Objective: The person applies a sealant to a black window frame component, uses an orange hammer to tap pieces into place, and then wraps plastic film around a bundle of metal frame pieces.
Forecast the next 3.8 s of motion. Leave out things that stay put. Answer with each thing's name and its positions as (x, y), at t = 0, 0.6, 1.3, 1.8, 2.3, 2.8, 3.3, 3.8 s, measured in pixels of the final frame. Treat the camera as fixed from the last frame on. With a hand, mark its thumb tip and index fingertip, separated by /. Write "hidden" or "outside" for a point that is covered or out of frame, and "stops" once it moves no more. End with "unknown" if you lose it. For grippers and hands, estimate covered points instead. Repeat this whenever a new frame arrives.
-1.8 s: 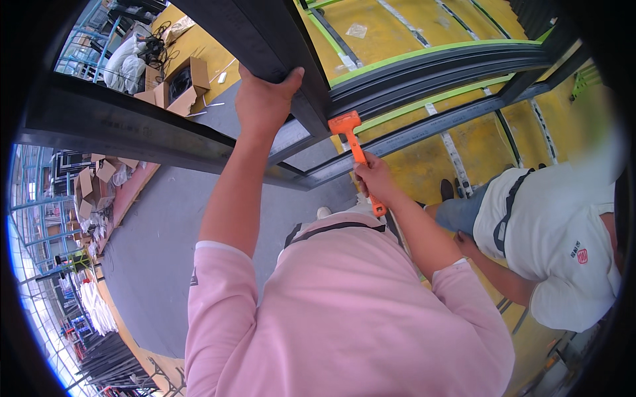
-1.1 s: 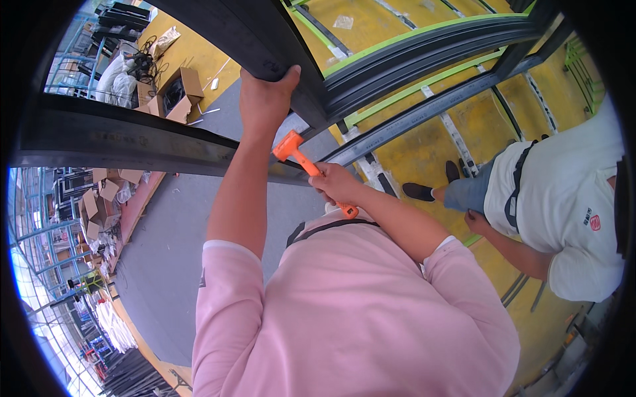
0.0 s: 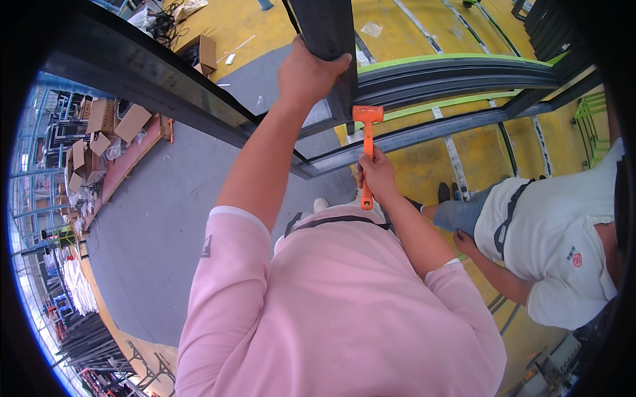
orange mallet: (368, 144) (384, 137) (371, 154) (309, 124) (315, 114) (322, 122) (332, 27) (293, 17)
left hand: (348, 61)/(308, 44) (348, 61)/(310, 44) (322, 81)/(302, 64) (272, 261)/(272, 264) (261, 222)/(261, 221) (221, 128)/(227, 122) (209, 103)/(251, 81) (193, 116)/(223, 112)
right hand: (366, 153)/(364, 154) (377, 144)/(374, 146) (367, 164)/(366, 166) (309, 130)/(311, 135) (309, 123)/(309, 129) (321, 135)/(325, 136) (317, 62)/(337, 53) (289, 46)/(303, 45)

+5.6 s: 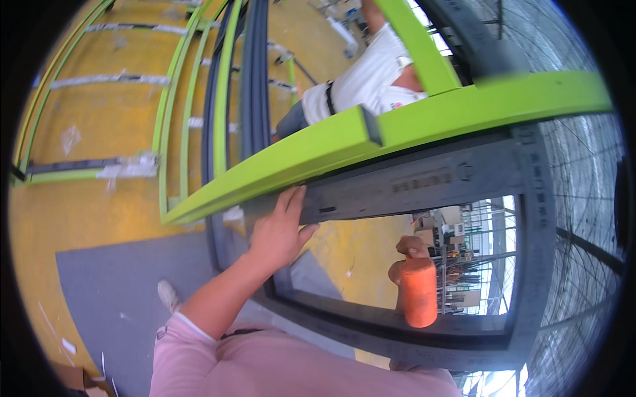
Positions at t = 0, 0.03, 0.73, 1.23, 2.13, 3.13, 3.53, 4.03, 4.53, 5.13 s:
orange mallet: (418, 287) (406, 293) (313, 251) (321, 261) (321, 294) (312, 211) (305, 217) (298, 215) (302, 218) (289, 203)
small sealant tube: hidden hidden hidden hidden hidden hidden hidden (253, 288) (253, 276) (316, 257)
left hand: (314, 230)/(299, 189) (309, 232)/(294, 193) (237, 263)/(235, 252) (237, 279)/(231, 268) (270, 317)/(260, 313) (271, 268)/(248, 274) (302, 249)/(279, 255) (275, 273)/(251, 276) (274, 280)/(251, 283) (313, 209)/(293, 244)
right hand: (398, 258)/(402, 252) (390, 265)/(396, 256) (326, 260)/(329, 246) (334, 273)/(337, 261) (325, 298)/(321, 302) (322, 218)/(319, 218) (316, 222)/(312, 221) (310, 217)/(305, 216) (309, 221)/(306, 222) (296, 205)/(285, 208)

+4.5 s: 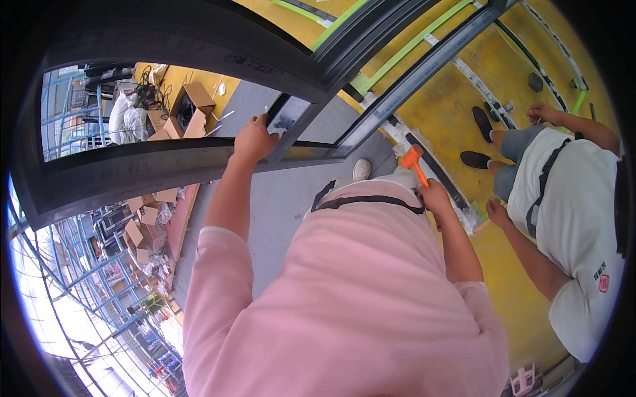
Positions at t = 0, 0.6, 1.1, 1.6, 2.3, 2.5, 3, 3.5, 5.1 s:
orange mallet: (420, 175) (360, 91) (356, 99) (349, 83) (441, 227) (430, 260) (381, 301) (368, 316) (489, 258)
small sealant tube: (266, 110) (262, 117) (262, 119) hidden hidden hidden (265, 222) (306, 238) (440, 389)
left hand: (279, 135)/(263, 115) (258, 47)/(211, 56) (259, 50)/(223, 55) (261, 53)/(215, 57) (300, 82)/(262, 60) (326, 170)/(328, 154) (279, 210)/(278, 213) (323, 234)/(326, 225) (482, 374)/(485, 368)
right hand: (421, 185)/(423, 186) (364, 98)/(356, 96) (357, 107)/(354, 113) (353, 94)/(344, 89) (432, 218)/(429, 216) (423, 249)/(420, 247) (376, 303)/(375, 304) (368, 318)/(367, 321) (439, 390)/(440, 386)

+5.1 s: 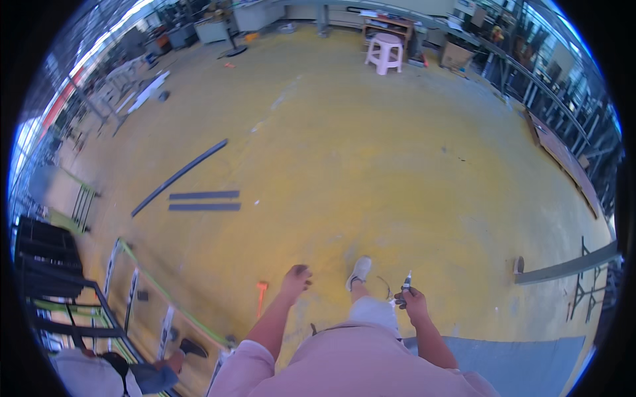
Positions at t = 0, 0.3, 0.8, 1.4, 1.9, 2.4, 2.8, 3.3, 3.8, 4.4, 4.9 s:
small sealant tube: (406, 287) (422, 219) (448, 157) (454, 139) (441, 57) (439, 62) (419, 29) hidden hidden hidden hidden
left hand: (319, 266)/(316, 261) (268, 262)/(267, 265) (326, 175)/(327, 178) (371, 80)/(367, 83) (382, 77)/(382, 78) (385, 33)/(383, 35) (419, 55)/(418, 58) (420, 38)/(416, 40) (462, 96)/(461, 97) (453, 84)/(452, 89) (451, 81)/(451, 85)
right hand: (405, 291)/(401, 290) (423, 219)/(418, 222) (447, 158)/(447, 164) (453, 136)/(453, 139) (443, 57)/(442, 59) (437, 60)/(437, 61) (419, 30)/(419, 32) (425, 57)/(425, 59) (411, 51)/(410, 53) (408, 55)/(406, 59) (406, 58)/(406, 60)

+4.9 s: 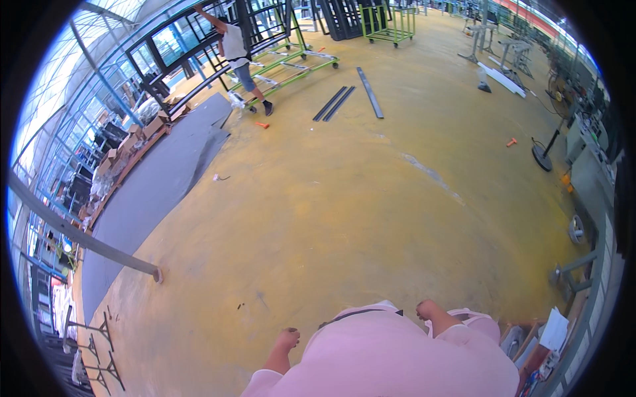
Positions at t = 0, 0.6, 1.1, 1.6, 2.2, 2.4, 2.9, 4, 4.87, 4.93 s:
left hand: (297, 333)/(296, 331) (301, 336)/(300, 334) (303, 338)/(302, 338) (311, 331)/(309, 329) (308, 333)/(307, 332) (308, 332)/(306, 330) (309, 325)/(306, 323) (319, 233)/(319, 234) (310, 148)/(309, 149) (315, 144)/(315, 145)
right hand: (416, 311)/(415, 313) (406, 309)/(405, 308) (402, 317)/(400, 319) (414, 324)/(414, 323) (409, 321)/(409, 321) (411, 321)/(409, 320) (416, 318)/(415, 317) (394, 245)/(395, 245) (369, 196)/(370, 198) (374, 182)/(374, 186)

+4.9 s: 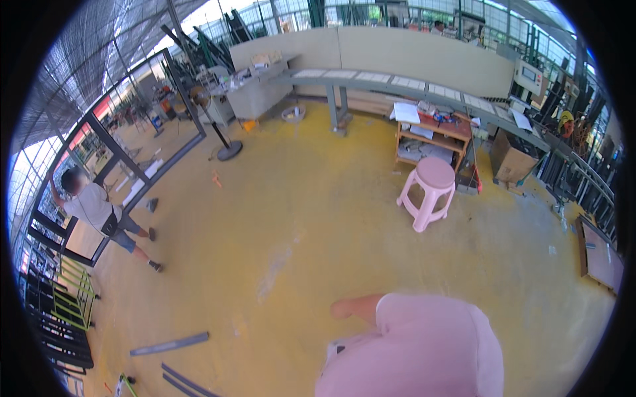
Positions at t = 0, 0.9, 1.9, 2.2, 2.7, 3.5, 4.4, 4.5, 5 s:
left hand: outside outside outside outside outside outside (184, 381)/(186, 384) stops
right hand: (336, 316)/(339, 315) (230, 360)/(236, 360) (202, 365)/(208, 368) (191, 364)/(195, 363) (194, 364)/(199, 364) (181, 385)/(184, 385) (189, 380)/(192, 377) stops

